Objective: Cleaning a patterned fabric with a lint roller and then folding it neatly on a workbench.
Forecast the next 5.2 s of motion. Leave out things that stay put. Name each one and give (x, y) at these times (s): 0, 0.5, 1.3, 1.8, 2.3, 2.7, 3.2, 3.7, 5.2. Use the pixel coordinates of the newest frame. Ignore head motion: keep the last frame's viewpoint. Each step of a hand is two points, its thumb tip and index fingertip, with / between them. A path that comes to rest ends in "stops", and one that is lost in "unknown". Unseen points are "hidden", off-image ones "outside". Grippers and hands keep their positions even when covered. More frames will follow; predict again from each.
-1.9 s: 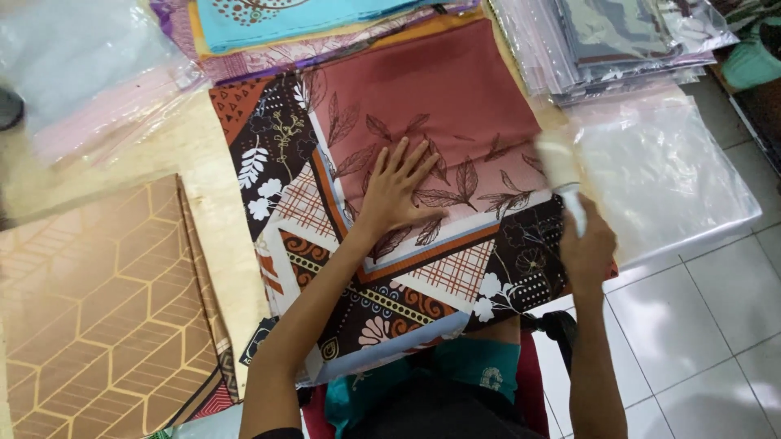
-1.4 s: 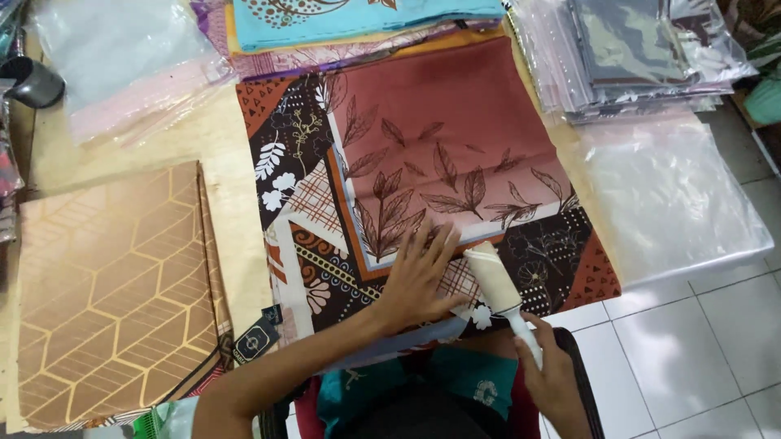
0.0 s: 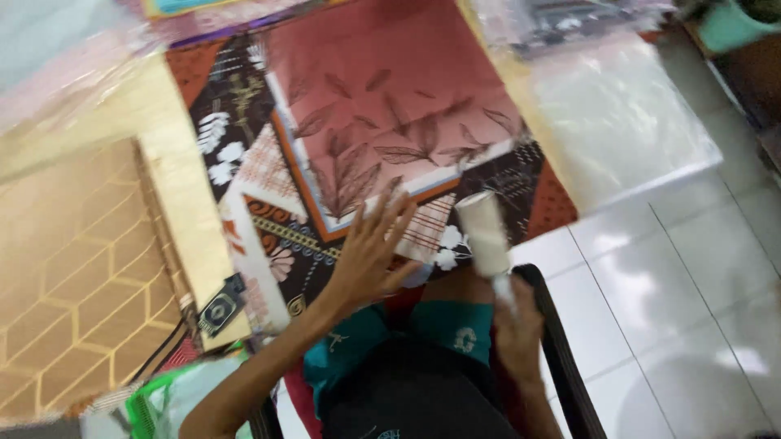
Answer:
white-handled lint roller: (489, 250) (430, 282) (306, 363) (290, 201) (345, 343) (306, 270) (339, 299) (398, 291) (566, 242)
left hand: (422, 261)/(413, 205) (327, 286)/(320, 249) (239, 257)/(249, 239) (205, 151)/(223, 146) (287, 194)/(286, 163) (272, 195)/(283, 159) (275, 239)/(288, 197) (304, 302)/(328, 263) (348, 324)/(334, 261)
right hand: (504, 300)/(512, 276) (436, 304)/(439, 294) (348, 379)/(336, 367) (326, 210)/(319, 188) (385, 308)/(362, 301) (348, 259)/(335, 254) (385, 313)/(377, 289) (416, 315)/(416, 308) (532, 269)/(525, 262)

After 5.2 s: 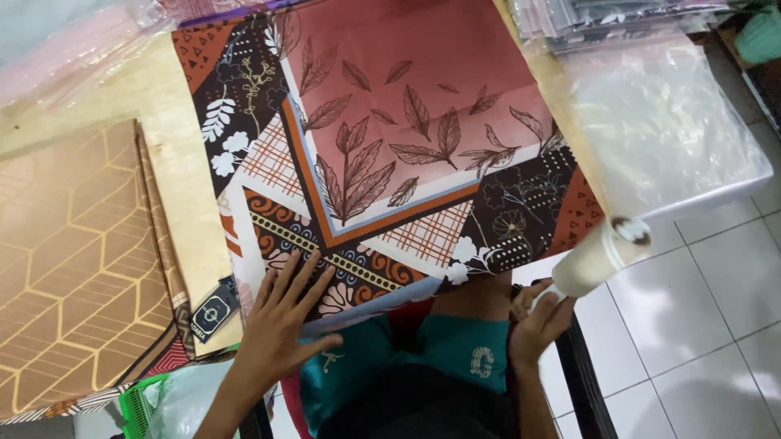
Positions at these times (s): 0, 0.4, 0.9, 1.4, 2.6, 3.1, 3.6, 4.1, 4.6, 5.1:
white-handled lint roller: (593, 263) (461, 185) (480, 139) (490, 139) (378, 172) (264, 209) (286, 311) (444, 186) (598, 55) (575, 51)
left hand: (345, 336)/(333, 267) (355, 200)/(344, 145) (402, 191)/(391, 122) (401, 190)/(390, 122) (340, 120)/(340, 84) (260, 121)/(276, 102) (262, 124)/(276, 99) (285, 105)/(289, 91) (520, 115)/(543, 77) (517, 66)/(515, 70)
right hand: (553, 290)/(544, 281) (492, 236)/(502, 215) (510, 187)/(517, 174) (517, 193)/(526, 176) (426, 224)/(428, 201) (345, 217)/(329, 210) (383, 301)/(355, 289) (510, 223)/(501, 207) (602, 127)/(610, 107) (596, 126)/(612, 95)

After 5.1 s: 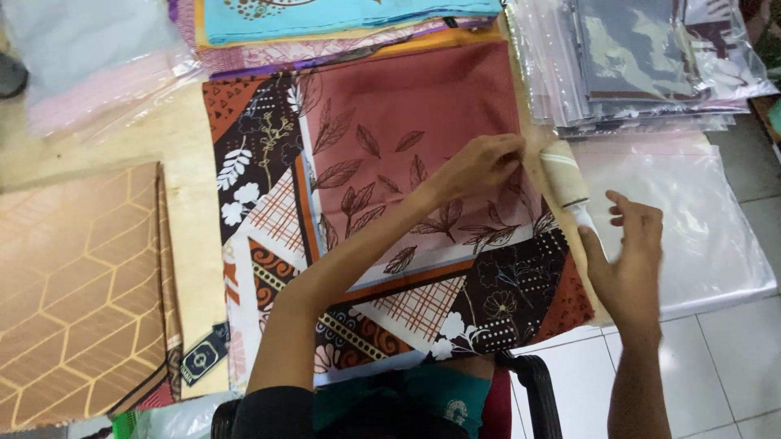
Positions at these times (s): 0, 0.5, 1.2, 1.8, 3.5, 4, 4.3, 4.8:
maroon leaf-patterned fabric: (390, 207) (343, 248) (316, 260) (327, 344) (374, 233) (413, 276) (391, 286) (355, 301)
left hand: (516, 160)/(514, 164) (386, 190)/(369, 205) (353, 335)/(334, 350) outside outside outside outside/(101, 394) (88, 328)/(82, 325)
right hand: (585, 235)/(604, 207) (477, 431)/(482, 423) (352, 264)/(351, 278) (496, 330)/(498, 317) unknown

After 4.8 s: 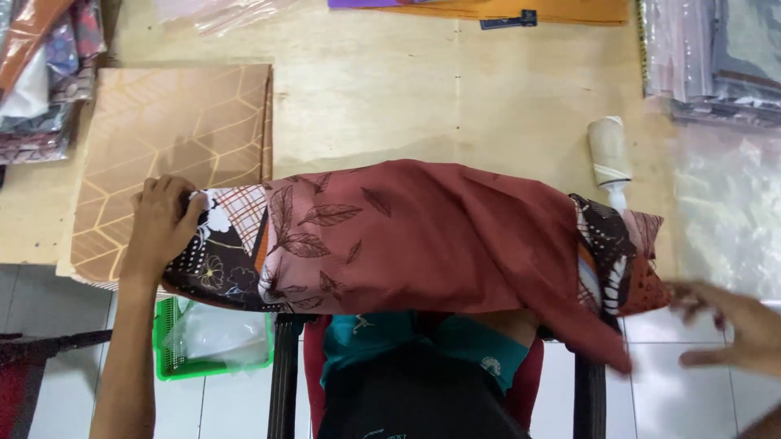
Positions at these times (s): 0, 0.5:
left hand: (202, 197)/(194, 195) (154, 193)/(148, 196)
right hand: (678, 362)/(662, 284) (602, 184)/(622, 202)

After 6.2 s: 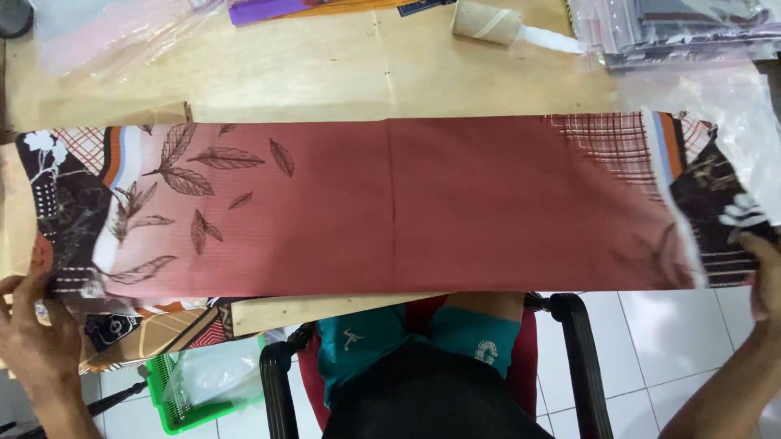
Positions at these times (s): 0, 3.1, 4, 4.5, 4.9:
maroon leaf-patterned fabric: (393, 205) (389, 193) (378, 188) (382, 184) (379, 192)
left hand: (41, 291)/(40, 271) (88, 121)/(77, 147) (31, 286)/(13, 290) (14, 278)/(16, 277) (48, 285)/(6, 275)

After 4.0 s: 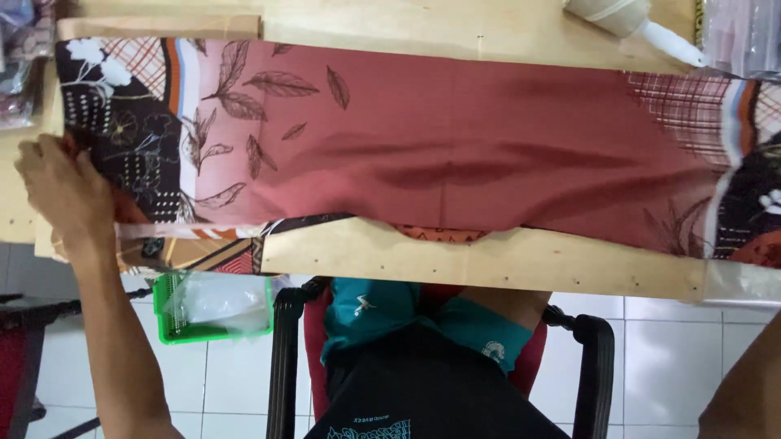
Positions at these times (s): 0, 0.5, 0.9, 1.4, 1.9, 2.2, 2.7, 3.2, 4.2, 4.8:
white-handled lint roller: (628, 22) (628, 22) (628, 22) (628, 22) (628, 22) (628, 22) (628, 22) (628, 22) (599, 15) outside
maroon leaf-patterned fabric: (439, 146) (444, 143) (441, 150) (441, 156) (439, 149) (441, 150) (443, 152) (444, 155) (457, 163) (457, 163)
left hand: (80, 153)/(64, 152) (66, 141)/(67, 141) (98, 156)/(62, 132) (112, 225)/(114, 209) (84, 226)/(89, 213) (91, 233)/(95, 219) (108, 232)/(106, 224) (90, 232)/(94, 222) (482, 124)/(483, 72) (490, 119)/(487, 70)

